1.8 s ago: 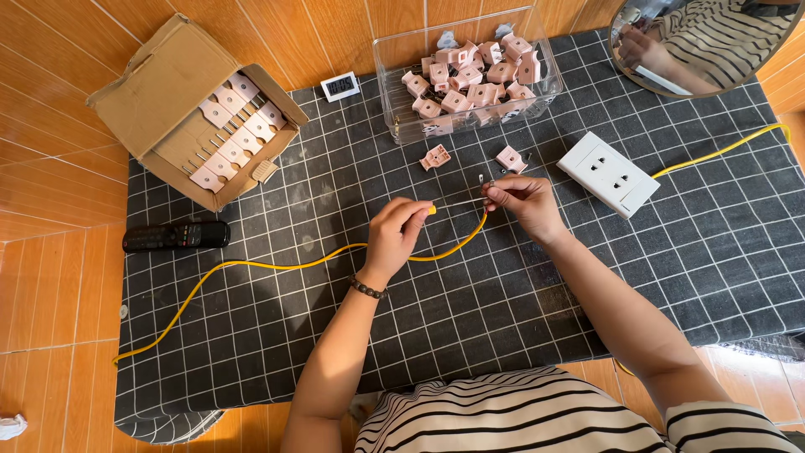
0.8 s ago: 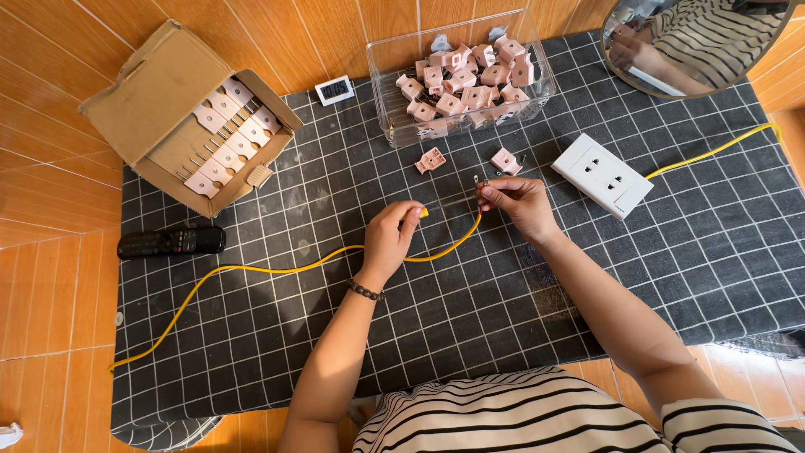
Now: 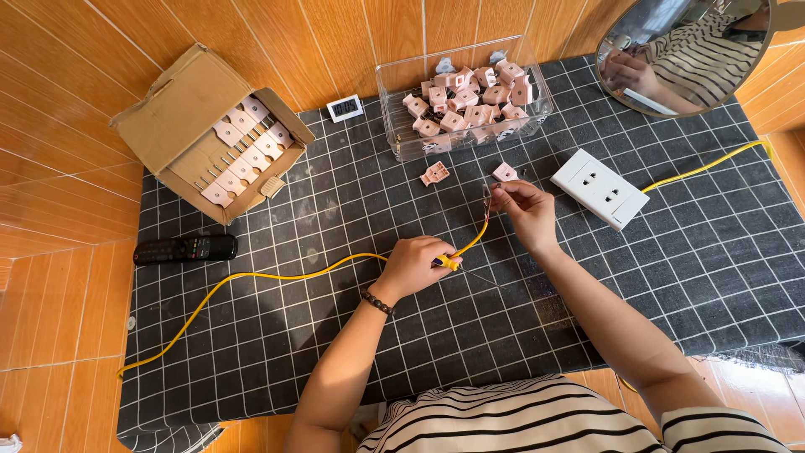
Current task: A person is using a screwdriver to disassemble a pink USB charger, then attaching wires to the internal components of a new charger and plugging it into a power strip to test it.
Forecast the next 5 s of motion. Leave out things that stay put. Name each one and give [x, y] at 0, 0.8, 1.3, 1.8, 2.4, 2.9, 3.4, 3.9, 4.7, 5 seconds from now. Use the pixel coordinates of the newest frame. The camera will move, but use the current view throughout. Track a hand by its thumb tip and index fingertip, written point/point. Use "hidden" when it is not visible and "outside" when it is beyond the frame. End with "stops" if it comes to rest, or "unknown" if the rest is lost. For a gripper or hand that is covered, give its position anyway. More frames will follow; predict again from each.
yellow-handled screwdriver: [453, 264] [452, 268] [452, 267] [449, 256] [432, 222] [431, 221] [431, 220] [430, 225] [432, 238] [452, 259]
metal plug pin: [487, 193] [469, 191] stops
left hand: [454, 265]/[454, 256] [452, 271]/[454, 259] [451, 269]/[454, 259] [455, 262]/[458, 241] [430, 227]/[432, 215] [429, 227]/[432, 216] [428, 224]/[435, 217] [421, 218]/[429, 218] [443, 245]/[435, 233] [449, 262]/[450, 253]
right hand: [495, 190]/[492, 187] [490, 197]/[483, 195] [491, 198]/[486, 194] [491, 197]/[487, 193] [489, 201]/[484, 197] [488, 202]/[485, 198] [481, 204]/[482, 200] [480, 205]/[479, 200] [483, 199]/[482, 195] [497, 190]/[489, 193]

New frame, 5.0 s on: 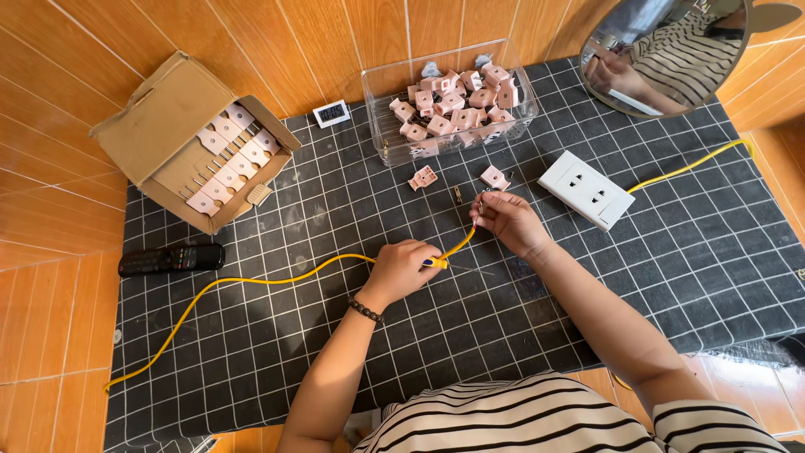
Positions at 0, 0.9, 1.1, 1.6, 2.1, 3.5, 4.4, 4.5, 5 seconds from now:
yellow-handled screwdriver: [441, 263] [436, 261] [436, 263] [439, 263] [433, 249] [401, 233] [428, 251] stops
yellow cable: [277, 282] [264, 276] [264, 275] [263, 276] [261, 273] [256, 269] stops
pink plug shell half: [494, 177] [494, 177] [494, 177] [494, 177] [489, 177] [474, 236] [455, 249] stops
metal plug pin: [481, 206] [450, 254] [449, 256] [451, 254] hidden [422, 228] [444, 250] stops
left hand: [438, 266]/[439, 258] [436, 253]/[447, 246] [435, 255]/[446, 249] [438, 256]/[445, 252] [429, 253]/[430, 246] [415, 229]/[415, 229] [436, 248]/[442, 246] stops
right hand: [484, 194]/[476, 197] [448, 253]/[443, 239] [448, 256]/[443, 242] [449, 246]/[446, 236] [473, 206]/[479, 183] [477, 233]/[455, 205] [443, 263]/[444, 264] [442, 265]/[443, 264] [442, 262]/[441, 258]

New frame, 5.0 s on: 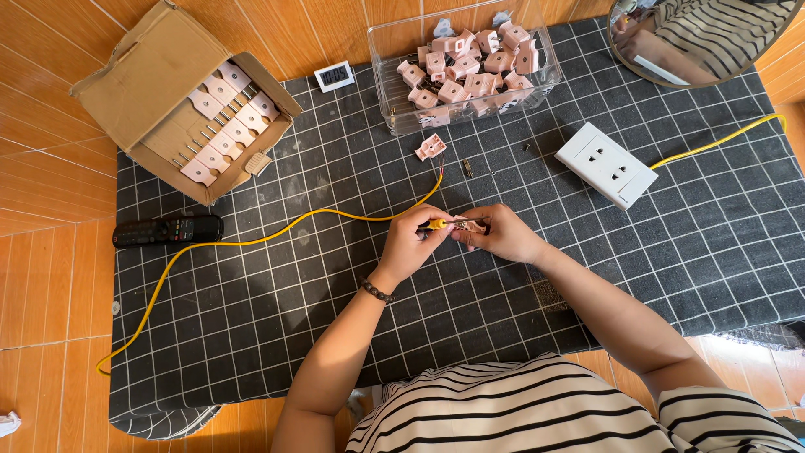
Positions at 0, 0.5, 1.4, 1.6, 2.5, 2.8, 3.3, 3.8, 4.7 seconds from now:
yellow-handled screwdriver: [440, 224] [440, 224] [443, 210] [438, 204] [438, 205] [436, 204] [437, 209] [441, 206] [432, 200]
pink plug shell half: [469, 225] [469, 225] [494, 180] [498, 178] [494, 184] [492, 184] [492, 187] [492, 186] [495, 178]
metal plug pin: [459, 223] [457, 221] [487, 170] [489, 170] [483, 173] [482, 173] [481, 175] [480, 174] [495, 167]
left hand: [450, 224]/[453, 220] [446, 224]/[449, 218] [442, 218]/[440, 205] [437, 213]/[436, 201] [432, 212]/[440, 205] [431, 211]/[436, 201] [432, 211]/[430, 191] [437, 215]/[444, 205] [424, 204]/[430, 193]
right hand: [451, 238]/[450, 234] [451, 231]/[447, 229] [484, 181]/[480, 190] [486, 180]/[482, 184] [485, 185]/[483, 183] [485, 187]/[487, 178] [485, 191]/[486, 182] [485, 191]/[486, 183] [485, 173]/[479, 178]

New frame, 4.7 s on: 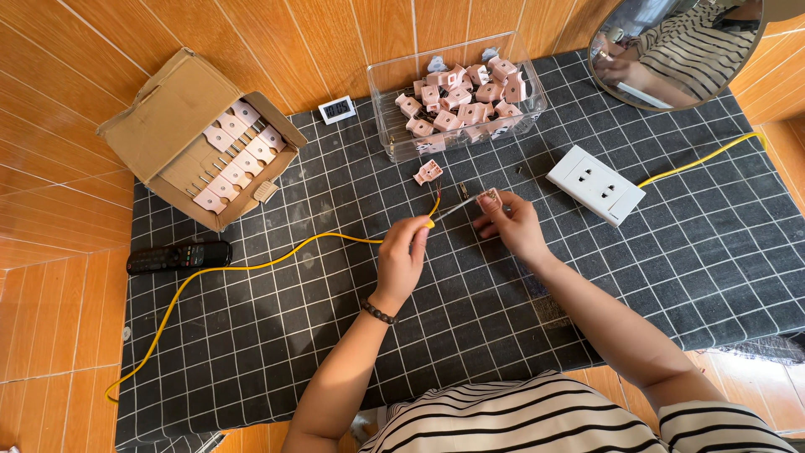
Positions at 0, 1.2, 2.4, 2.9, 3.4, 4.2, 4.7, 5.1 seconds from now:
yellow-handled screwdriver: [431, 223] [410, 229] [423, 241] [432, 246] [427, 242] [426, 225] [427, 222] [431, 228]
pink plug shell half: [491, 200] [498, 197] [460, 240] [459, 245] [461, 244] [485, 207] stops
metal plug pin: [463, 190] hidden [447, 237] [449, 239] [449, 232] [481, 194] stops
metal plug pin: [491, 190] [504, 182] [455, 228] [455, 233] [456, 230] [491, 192] stops
left hand: [424, 227]/[429, 216] [427, 225]/[432, 236] [436, 237]/[440, 236] [439, 243]/[445, 243] [436, 238]/[443, 230] [429, 232]/[424, 222] [428, 228]/[426, 213] [431, 232]/[432, 223]
right hand: [481, 196]/[476, 201] [500, 188]/[478, 188] [457, 234]/[455, 251] [455, 243]/[455, 258] [452, 243]/[457, 259] [482, 198]/[478, 199] stops

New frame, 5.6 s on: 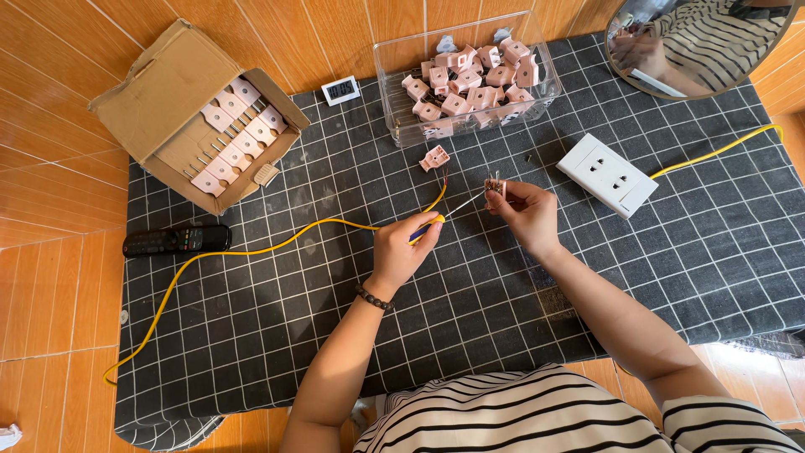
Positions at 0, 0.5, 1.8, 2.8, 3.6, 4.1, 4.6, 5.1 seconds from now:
yellow-handled screwdriver: [439, 219] [440, 214] [441, 218] [409, 193] [403, 193] [431, 198] [435, 193] [424, 189]
pink plug shell half: [434, 157] [434, 157] [434, 157] [440, 163] [443, 162] [460, 159] [466, 162] [472, 167]
metal plug pin: [489, 181] [484, 183] [485, 182] [502, 170] [496, 171] [498, 169] [502, 167] [494, 163]
metal plug pin: [497, 179] [489, 181] [490, 180] [512, 171] [504, 172] [508, 170] [510, 168] [503, 165]
left hand: [440, 222]/[439, 213] [434, 222]/[442, 213] [437, 226]/[446, 218] [402, 211]/[413, 192] [397, 205]/[404, 190] [419, 213]/[434, 195] [421, 220]/[437, 191] [412, 208]/[424, 188]
right hand: [487, 192]/[492, 182] [485, 195]/[492, 186] [486, 195]/[491, 185] [505, 176]/[494, 173] [499, 179]/[484, 176] [501, 177]/[487, 173] [503, 176]/[490, 168] [496, 173]/[483, 162]

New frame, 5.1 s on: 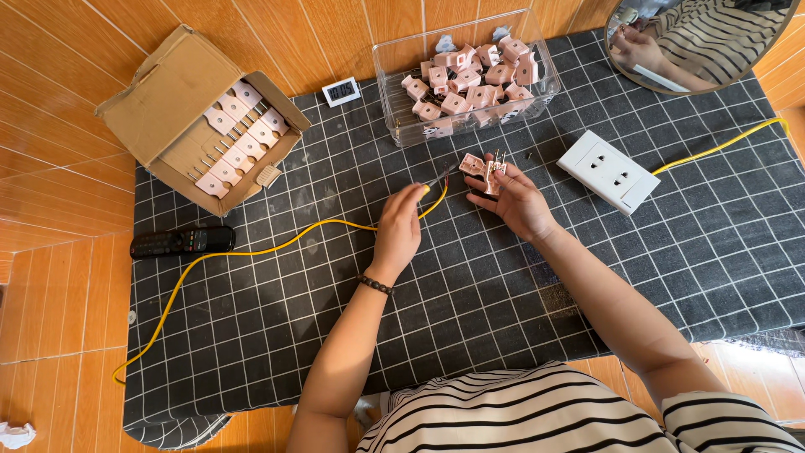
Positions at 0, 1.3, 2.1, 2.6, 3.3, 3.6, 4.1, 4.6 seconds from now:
yellow-handled screwdriver: [425, 187] [405, 190] stops
pink plug shell half: [494, 176] [484, 210] [485, 209] [475, 218] [471, 215] [460, 233] stops
pink plug shell half: [473, 165] [459, 214] [462, 219] [465, 220] [465, 216] [456, 233] stops
metal plug pin: [494, 161] [475, 191] [485, 190] hidden hidden hidden hidden hidden
metal plug pin: [503, 162] [480, 190] [492, 190] hidden hidden hidden hidden hidden
left hand: [413, 207]/[425, 187] [460, 228]/[461, 204] [468, 235]/[460, 208] [468, 235]/[468, 212] [465, 235]/[457, 209] [454, 228]/[450, 220] stops
right hand: [497, 171]/[484, 159] [487, 203]/[471, 207] [488, 205]/[473, 206] [482, 206]/[465, 203] [461, 227]/[456, 207] [464, 236]/[466, 201] [526, 175]/[516, 164] [520, 172]/[523, 166]

